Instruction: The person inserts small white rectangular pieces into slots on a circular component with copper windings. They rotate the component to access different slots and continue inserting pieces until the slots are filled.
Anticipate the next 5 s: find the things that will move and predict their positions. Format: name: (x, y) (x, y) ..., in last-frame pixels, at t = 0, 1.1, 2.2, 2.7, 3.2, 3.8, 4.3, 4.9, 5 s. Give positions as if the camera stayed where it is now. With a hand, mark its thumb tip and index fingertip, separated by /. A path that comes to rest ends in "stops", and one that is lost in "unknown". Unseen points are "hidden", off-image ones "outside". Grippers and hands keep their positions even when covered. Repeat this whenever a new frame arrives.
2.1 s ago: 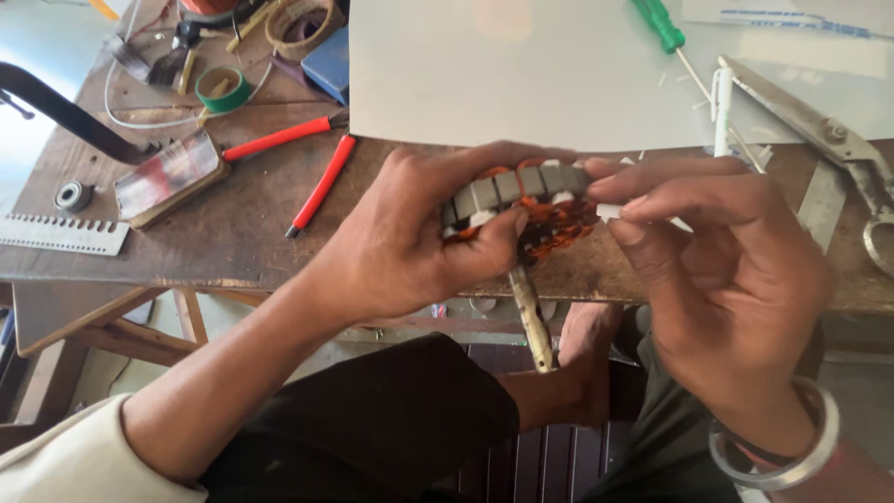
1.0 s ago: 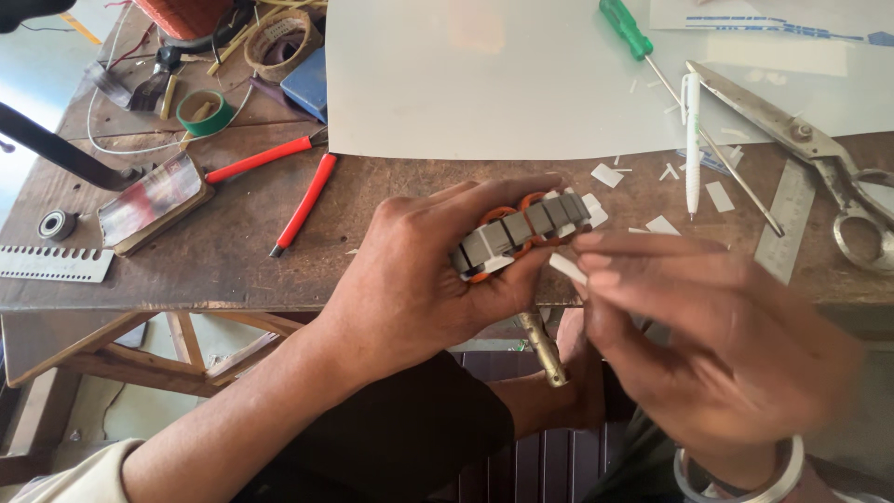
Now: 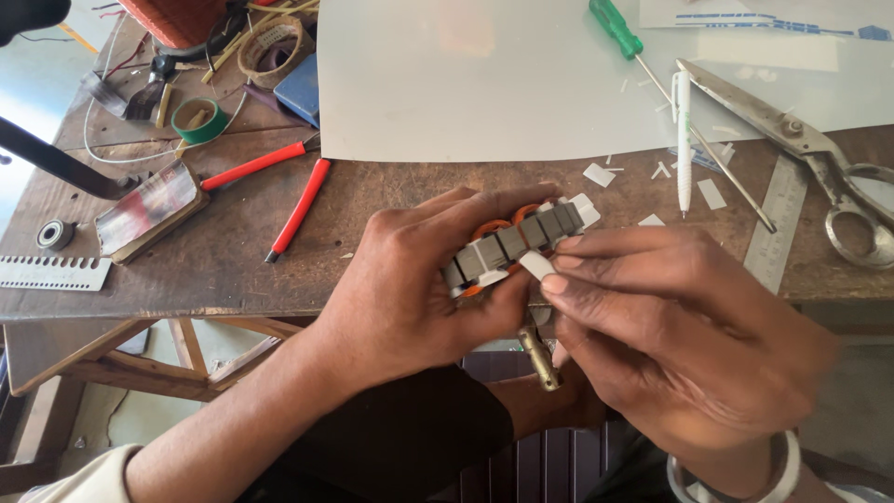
circular stator with copper windings and shaft: (514, 246) (515, 237) (524, 254) (525, 300) (528, 313) (523, 324) (521, 325) (508, 336) (511, 338)
small white insulation piece: (538, 265) (539, 247) (549, 274) (556, 328) (553, 345) (547, 357) (544, 354) (531, 383) (535, 382)
left hand: (524, 280)/(551, 176) (514, 269)/(545, 177) (568, 325)/(553, 192) (563, 366)/(555, 242) (564, 389)/(563, 261) (558, 403)/(566, 264) (557, 402)/(566, 269) (537, 399)/(529, 331) (535, 399)/(527, 335)
right hand: (548, 293)/(561, 282) (541, 306)/(546, 278) (557, 291)/(558, 255) (561, 341)/(572, 273) (555, 347)/(576, 295) (552, 373)/(572, 315) (545, 360)/(574, 307) (545, 400)/(561, 331) (555, 405)/(575, 329)

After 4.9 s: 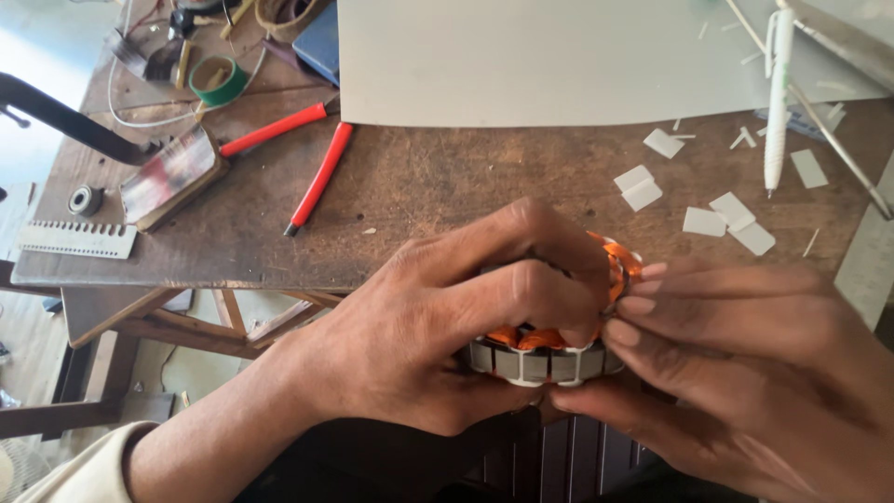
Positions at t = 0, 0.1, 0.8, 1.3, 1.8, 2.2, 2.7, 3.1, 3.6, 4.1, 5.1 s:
circular stator with copper windings and shaft: (545, 330) (548, 332) (547, 306) (546, 196) (568, 142) (585, 113) (535, 167) (513, 206) (522, 189) (531, 206) (533, 227)
small white insulation piece: (568, 383) (573, 380) (580, 355) (590, 201) (610, 164) (625, 136) (643, 103) (620, 208) (691, 204) (652, 215) (646, 229)
left hand: (576, 404)/(572, 331) (574, 404)/(570, 337) (568, 375)/(586, 300) (571, 216)/(572, 135) (602, 154)/(589, 70) (610, 108)/(581, 43) (551, 139)/(563, 54) (542, 193)/(565, 117) (536, 221)/(551, 134) (532, 226)/(561, 149) (569, 270)/(579, 176)
right hand: (583, 401)/(608, 329) (594, 406)/(625, 327) (597, 382)/(628, 308) (613, 230)/(614, 191) (625, 142)/(627, 118) (615, 134)/(631, 106) (672, 116)/(673, 91) (659, 208)/(647, 202) (717, 224)/(709, 200) (693, 227)/(684, 203) (671, 241)/(672, 208)

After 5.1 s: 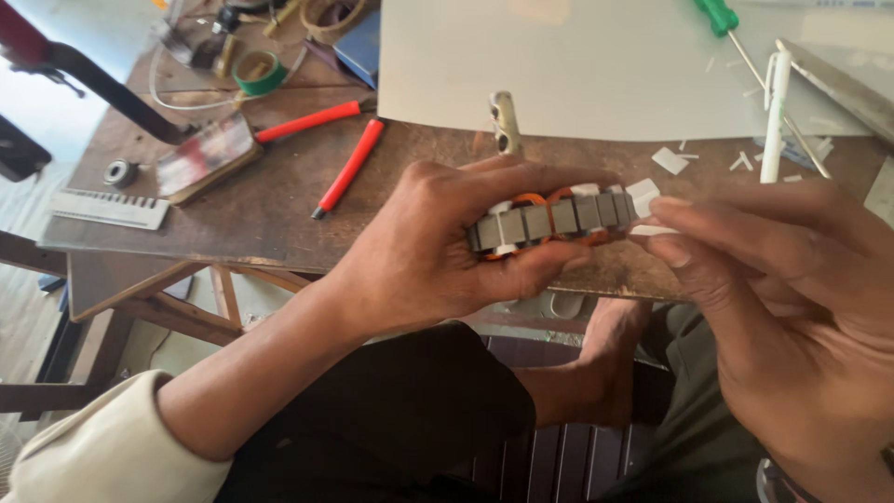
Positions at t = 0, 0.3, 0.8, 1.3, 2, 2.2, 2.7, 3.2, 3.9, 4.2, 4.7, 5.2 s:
circular stator with copper windings and shaft: (550, 222) (562, 237) (568, 234) (567, 222) (565, 223) (565, 222) (557, 220) (542, 210) (573, 251) (575, 255) (578, 256) (575, 244)
small white insulation piece: (652, 231) (625, 266) (640, 227) (631, 215) (629, 219) (629, 220) (608, 220) (633, 237) (609, 292) (601, 295) (604, 294) (604, 272)
left hand: (580, 263)/(595, 179) (586, 283)/(612, 176) (583, 280)/(611, 172) (561, 263)/(595, 167) (563, 269)/(597, 167) (562, 267)/(601, 164) (558, 265)/(599, 164) (563, 233)/(591, 163) (584, 286)/(629, 174) (585, 292)/(626, 179) (586, 300)/(632, 178) (547, 287)/(639, 156)
right hand: (674, 243)/(677, 212) (656, 279)/(666, 262) (638, 273)/(631, 247) (605, 253)/(626, 211) (594, 251)/(616, 219) (595, 253)/(626, 221) (594, 263)/(608, 239) (667, 244)/(678, 223) (627, 361)/(634, 322) (616, 356)/(626, 319) (608, 351)/(620, 318) (599, 321)/(604, 286)

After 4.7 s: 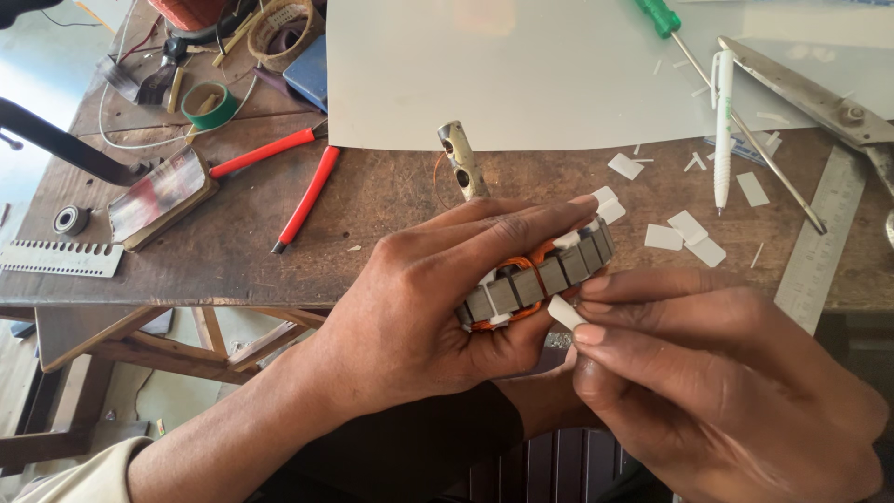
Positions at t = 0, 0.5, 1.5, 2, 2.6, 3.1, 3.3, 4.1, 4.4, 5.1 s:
circular stator with copper windings and shaft: (536, 277) (531, 267) (536, 228) (544, 235) (552, 322) (552, 325) (549, 325) (517, 298) (519, 275) (512, 238)
small white insulation piece: (566, 313) (561, 293) (557, 239) (563, 253) (577, 356) (575, 358) (573, 355) hidden hidden hidden
left hand: (550, 319)/(581, 195) (509, 310)/(583, 175) (538, 277)/(570, 156) (564, 293)/(568, 176) (585, 389)/(590, 262) (586, 389)/(587, 265) (588, 387)/(584, 264) (502, 178)/(439, 75) (506, 195)/(526, 199) (478, 131)/(517, 159)
right hand: (575, 370)/(582, 338) (562, 342)/(561, 309) (567, 295)/(563, 257) (594, 275)/(590, 248) (590, 358)/(599, 300) (590, 356)/(596, 306) (590, 348)/(591, 309) (576, 363)/(634, 255) (571, 350)/(626, 239) (573, 314)/(619, 226)

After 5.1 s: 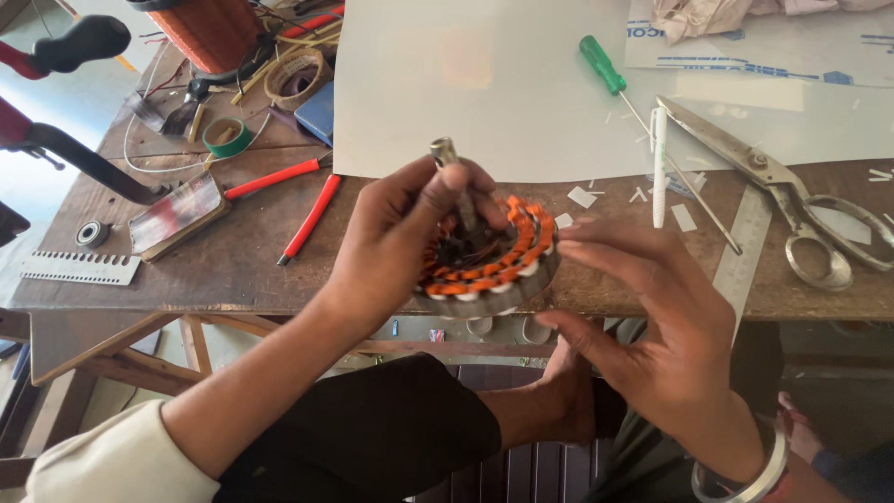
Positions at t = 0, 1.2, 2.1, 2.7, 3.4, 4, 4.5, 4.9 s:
circular stator with copper windings and shaft: (486, 254) (466, 240) stops
left hand: (457, 165)/(491, 189) (472, 265)/(450, 160) (496, 486)/(507, 460) (445, 275)/(441, 254) (491, 404)/(498, 371) (501, 457)/(517, 434) (490, 461)/(513, 442) (489, 489)/(526, 472)
right hand: (536, 319)/(568, 242) (507, 291)/(504, 214) (533, 389)/(532, 374) (536, 461)/(535, 442) outside/(517, 501) (493, 251)/(485, 218) (495, 227)/(500, 218) (512, 347)/(508, 332)

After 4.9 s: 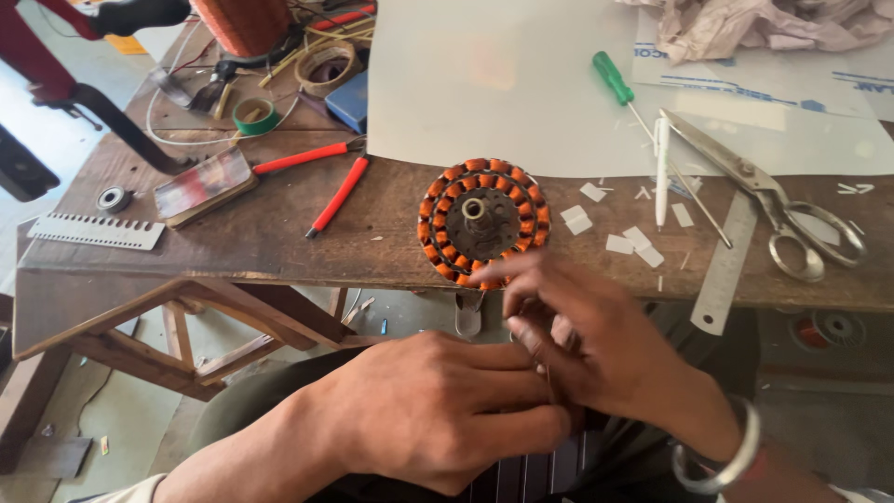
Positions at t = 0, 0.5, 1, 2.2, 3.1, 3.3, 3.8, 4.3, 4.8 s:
circular stator with copper windings and shaft: (483, 224) (486, 224) (491, 224) (478, 190) (531, 212) (531, 218) stops
left hand: (508, 445)/(546, 425) (447, 294)/(507, 244) (480, 283)/(502, 263) (486, 262)/(460, 158) (550, 257)/(532, 184) (565, 270)/(535, 189) stops
right hand: (526, 324)/(524, 309) (551, 485)/(560, 479) (684, 312)/(693, 233) (571, 193)/(555, 180) (580, 234)/(588, 203) (593, 245)/(597, 221) (587, 244)/(582, 224) (583, 243)/(583, 224) (579, 246)/(579, 227)

